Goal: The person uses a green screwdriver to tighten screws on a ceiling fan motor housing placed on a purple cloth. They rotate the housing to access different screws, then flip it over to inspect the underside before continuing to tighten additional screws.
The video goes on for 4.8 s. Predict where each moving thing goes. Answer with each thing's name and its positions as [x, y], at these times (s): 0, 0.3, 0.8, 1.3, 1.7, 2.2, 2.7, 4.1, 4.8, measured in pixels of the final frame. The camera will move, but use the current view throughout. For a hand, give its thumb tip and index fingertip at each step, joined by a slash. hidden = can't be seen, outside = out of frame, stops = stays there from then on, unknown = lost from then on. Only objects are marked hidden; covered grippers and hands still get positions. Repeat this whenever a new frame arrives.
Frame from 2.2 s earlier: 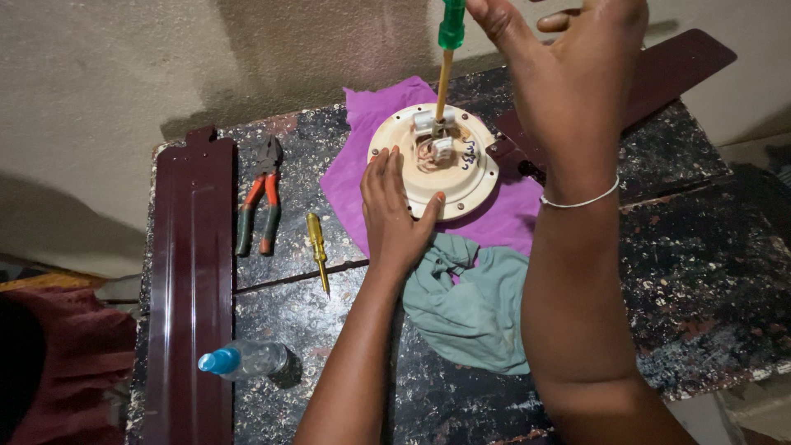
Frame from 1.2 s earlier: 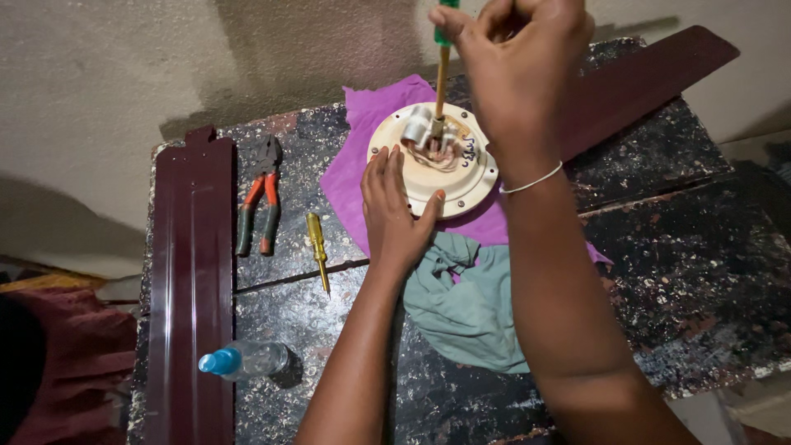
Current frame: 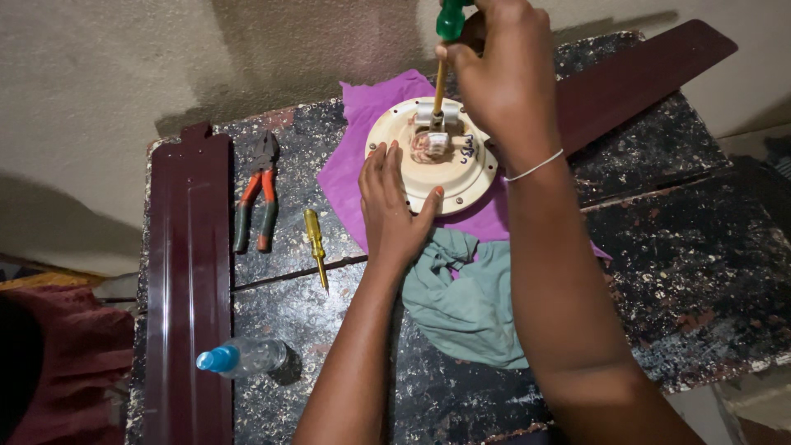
green-handled screwdriver: [442, 57] [447, 56] [447, 53] [469, 33] [492, 13] [585, 60] [620, 148] [580, 164] [602, 136]
cream ceiling fan motor housing: [431, 156] [431, 155] [432, 155] [431, 157] [431, 157] [426, 159] [438, 162] [449, 163] [434, 160]
left hand: [439, 190]/[393, 144] [439, 191]/[393, 143] [439, 191]/[394, 146] [439, 192]/[393, 146] [438, 192]/[394, 145] [443, 199]/[409, 145] [468, 224]/[466, 179] [499, 189]/[496, 170] [498, 196]/[499, 173]
right hand: [450, 44]/[454, 14] [446, 42]/[468, 15] [437, 24]/[466, 8] unknown

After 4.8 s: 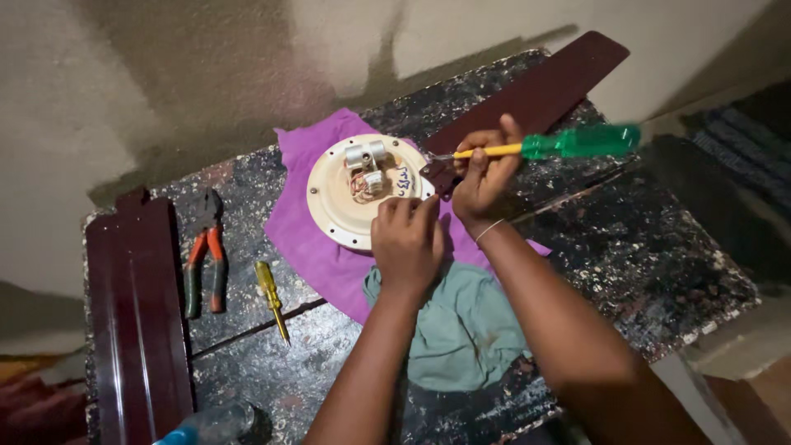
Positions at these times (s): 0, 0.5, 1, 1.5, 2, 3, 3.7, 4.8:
green-handled screwdriver: [522, 148] [477, 131] [472, 131] [461, 127] [466, 123] [449, 113] [463, 123] [472, 130]
left hand: [437, 218]/[433, 196] [441, 225]/[433, 192] [441, 220]/[435, 192] [440, 226]/[432, 194] [440, 225]/[435, 199] [358, 201]/[313, 186] stops
right hand: [478, 146]/[508, 116] [454, 144]/[477, 109] [453, 142]/[463, 115] [445, 140]/[441, 136] [444, 140]/[444, 136] [436, 143]/[429, 111] [437, 143]/[439, 143] [449, 142]/[443, 143]

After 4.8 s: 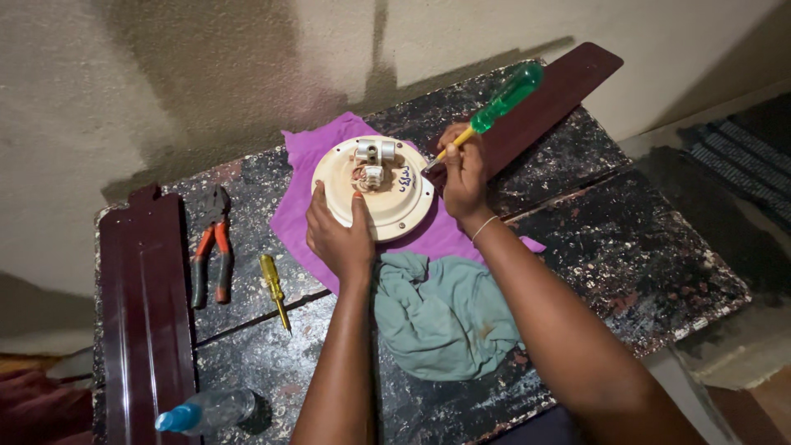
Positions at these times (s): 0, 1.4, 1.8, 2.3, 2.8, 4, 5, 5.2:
green-handled screwdriver: [472, 130] [466, 109] [462, 105] [470, 103] [479, 100] [476, 104] [467, 89] [452, 90]
right hand: [450, 141]/[445, 142] [443, 137]/[458, 114] [447, 135]/[447, 115] [438, 139]/[461, 111] [447, 136]/[470, 94] [438, 137]/[454, 115] [434, 141]/[451, 102] [435, 138]/[444, 103]

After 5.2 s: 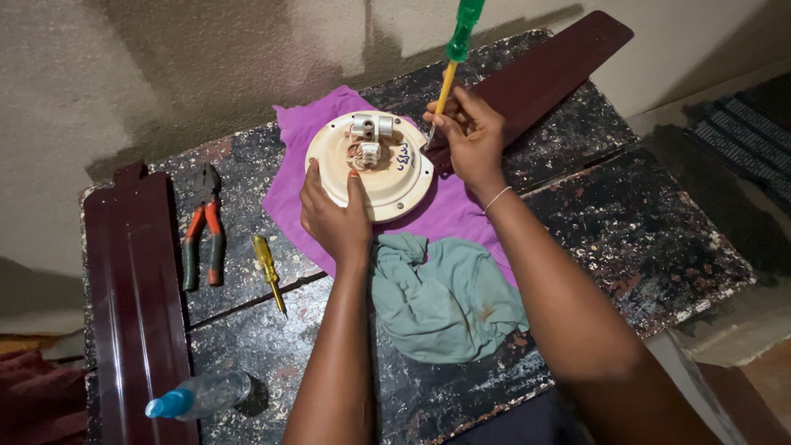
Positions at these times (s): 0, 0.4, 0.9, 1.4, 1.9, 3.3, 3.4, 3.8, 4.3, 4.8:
green-handled screwdriver: [454, 63] [467, 66] [456, 79] [473, 61] [451, 73] [479, 68] [474, 72] [464, 80] [479, 79] [460, 77]
right hand: [435, 115]/[445, 78] [440, 115]/[449, 82] [431, 117]/[437, 89] [429, 118]/[454, 73] [432, 119]/[437, 85] [432, 118]/[447, 85] [431, 120]/[443, 90] [439, 121]/[441, 89] [439, 115]/[445, 96] [437, 116]/[442, 81]

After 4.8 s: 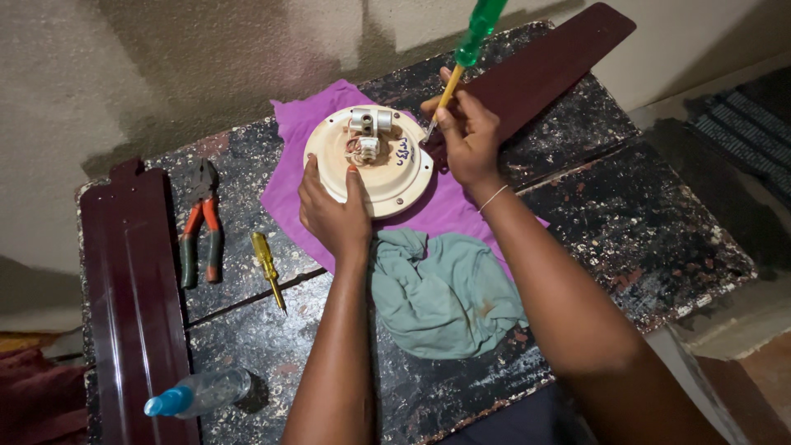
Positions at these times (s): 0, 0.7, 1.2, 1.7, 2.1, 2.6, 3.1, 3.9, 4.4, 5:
green-handled screwdriver: [460, 68] [457, 62] [444, 67] [435, 99] [463, 58] [474, 60] [469, 60] [472, 63] stops
right hand: [436, 108]/[442, 72] [433, 108]/[435, 76] [425, 116]/[429, 82] [446, 101]/[435, 86] [457, 96]/[453, 80] [457, 96]/[454, 80] [451, 99]/[453, 85] [441, 101]/[460, 88] [443, 101]/[456, 85] [448, 101]/[458, 77]

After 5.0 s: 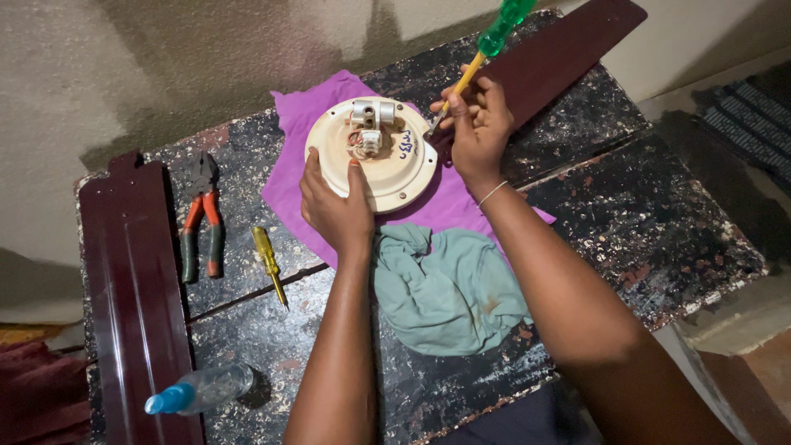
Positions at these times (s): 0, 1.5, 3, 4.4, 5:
right hand: [455, 92]/[465, 67] [443, 97]/[464, 70] [444, 95]/[455, 56] [438, 100]/[449, 73] [442, 97]/[453, 59]

